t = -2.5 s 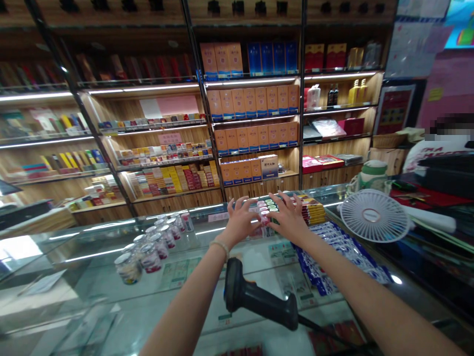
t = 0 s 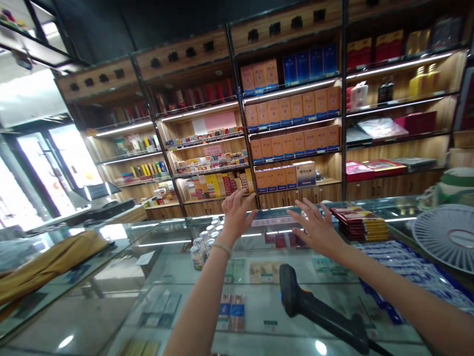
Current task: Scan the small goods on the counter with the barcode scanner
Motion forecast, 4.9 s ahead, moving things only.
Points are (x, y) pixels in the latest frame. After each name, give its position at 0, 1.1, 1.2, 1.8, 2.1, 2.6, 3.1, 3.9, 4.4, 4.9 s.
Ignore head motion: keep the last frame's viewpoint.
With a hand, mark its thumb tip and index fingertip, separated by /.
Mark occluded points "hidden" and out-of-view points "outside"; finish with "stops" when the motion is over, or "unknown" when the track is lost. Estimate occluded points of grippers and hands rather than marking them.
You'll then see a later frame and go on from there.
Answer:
slim pink candy container: (236, 222) (236, 222) (236, 222) (236, 226) (242, 216) (261, 204) (286, 216) (292, 227) (292, 228) (288, 226)
left hand: (256, 211)/(254, 196) (230, 225)/(233, 220) (230, 226)/(233, 221) (230, 224)/(233, 223) (236, 217)/(238, 213) (256, 206)/(255, 202) (283, 219)/(282, 213) (285, 234)/(283, 226) (283, 235)/(281, 229) (279, 235)/(278, 229)
right hand: (293, 228)/(288, 212) (239, 226)/(238, 218) (239, 226)/(238, 220) (236, 224)/(238, 223) (242, 215)/(244, 214) (262, 204)/(261, 201) (291, 217)/(290, 211) (307, 227)/(302, 220) (307, 229)/(302, 220) (302, 291)/(303, 254)

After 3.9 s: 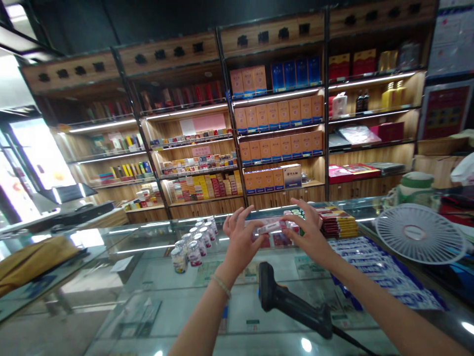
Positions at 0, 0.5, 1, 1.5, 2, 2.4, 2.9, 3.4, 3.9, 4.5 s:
black handheld barcode scanner: (287, 301) (287, 301) (287, 301) (281, 291) (292, 280) (290, 284) (284, 277) (278, 292) (288, 309) (288, 309)
slim pink candy container: (272, 227) (272, 229) (269, 227) (266, 228) (265, 228) (264, 227) (262, 226) (263, 227) stops
left hand: (264, 234)/(263, 227) (262, 236)/(261, 230) (259, 236)/(258, 230) (257, 235)/(257, 229) stops
right hand: (284, 227)/(281, 221) (286, 229)/(282, 221) (277, 288)/(279, 253) (277, 302)/(282, 287) (291, 299)/(289, 274) (292, 304)/(287, 281) (292, 295)/(284, 271) (277, 304)/(279, 283) (281, 285)/(279, 260) (276, 232)/(272, 221)

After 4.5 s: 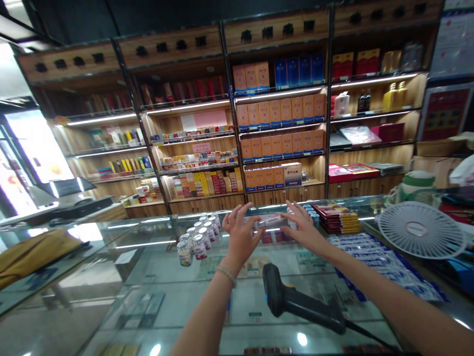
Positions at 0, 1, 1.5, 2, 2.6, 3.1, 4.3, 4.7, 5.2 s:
slim pink candy container: (272, 222) (293, 217) (298, 222) (299, 226) (300, 226) (300, 225) hidden hidden hidden
left hand: (262, 227)/(261, 221) (288, 220)/(286, 208) (293, 225)/(294, 215) (294, 231)/(295, 222) (296, 233)/(297, 222) (295, 232)/(296, 222) (255, 219)/(255, 201) (215, 224)/(215, 212) (193, 234)/(192, 222)
right hand: (281, 226)/(277, 216) (298, 211)/(298, 211) (302, 218)/(303, 219) (301, 226)/(303, 226) (306, 229)/(305, 220) (307, 229)/(304, 220) (279, 227)/(272, 209) (255, 230)/(250, 213) (224, 237)/(219, 221)

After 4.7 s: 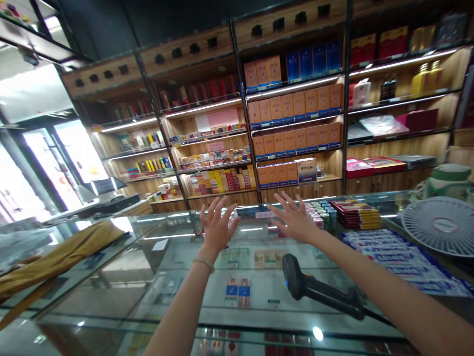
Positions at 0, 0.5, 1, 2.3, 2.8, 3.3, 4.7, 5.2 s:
white and purple gum bottle: (224, 236) (224, 236) (224, 236) (243, 244) (249, 245) (264, 224) (290, 221) (293, 219)
left hand: (238, 217)/(236, 206) (218, 225)/(216, 215) (219, 239)/(217, 230) (242, 246)/(238, 240) (248, 250)/(246, 243) (262, 229)/(259, 226) (290, 230)/(286, 214) (288, 227)/(285, 219)
right hand: (273, 222)/(268, 206) (245, 228)/(240, 214) (231, 238)/(223, 224) (244, 240)/(243, 237) (250, 241)/(249, 236) (263, 221)/(263, 217) (300, 221)/(300, 215) (301, 214)/(304, 216)

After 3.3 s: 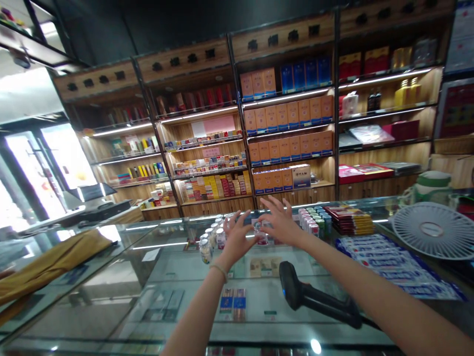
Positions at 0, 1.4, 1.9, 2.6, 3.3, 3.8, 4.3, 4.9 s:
black handheld barcode scanner: (311, 296) (311, 296) (311, 296) (311, 296) (311, 296) (311, 296) (311, 296) (311, 266)
white and purple gum bottle: (261, 231) (287, 227) stops
left hand: (259, 237)/(255, 233) (286, 237)/(282, 221) stops
right hand: (260, 228)/(259, 224) (297, 228)/(296, 221) (297, 221)/(300, 223) (302, 226)/(298, 218) (299, 227)/(296, 219) (302, 243)/(298, 228) (301, 304)/(304, 275) (313, 285)/(309, 267)

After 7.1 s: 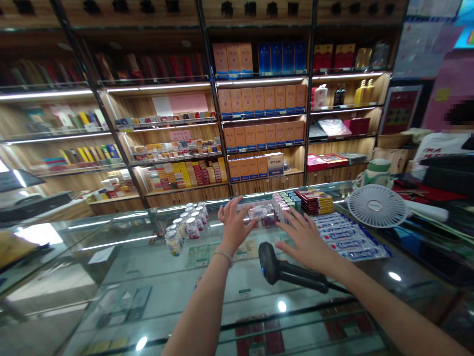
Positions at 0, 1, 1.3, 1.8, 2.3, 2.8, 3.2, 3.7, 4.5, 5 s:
white and purple gum bottle: (258, 213) (261, 209) (263, 210) (266, 209) (265, 211) (263, 211) (268, 214) (272, 220) (271, 215) (268, 209)
left hand: (255, 219)/(252, 209) (259, 220)/(253, 209) (264, 222)/(257, 212) (265, 220)/(259, 209) (264, 221)/(260, 214) (263, 220)/(258, 216) (265, 223)/(263, 223) (270, 229)/(267, 227) (266, 222)/(266, 209) (263, 211)/(264, 199)
right hand: (277, 244)/(276, 226) (267, 208)/(269, 207) (268, 206)/(269, 204) (267, 208)/(268, 202) (268, 210)/(267, 203) (266, 210)/(267, 208) (271, 214)/(272, 213) (276, 220)/(275, 216) (276, 215)/(272, 207) (272, 193)/(268, 197)

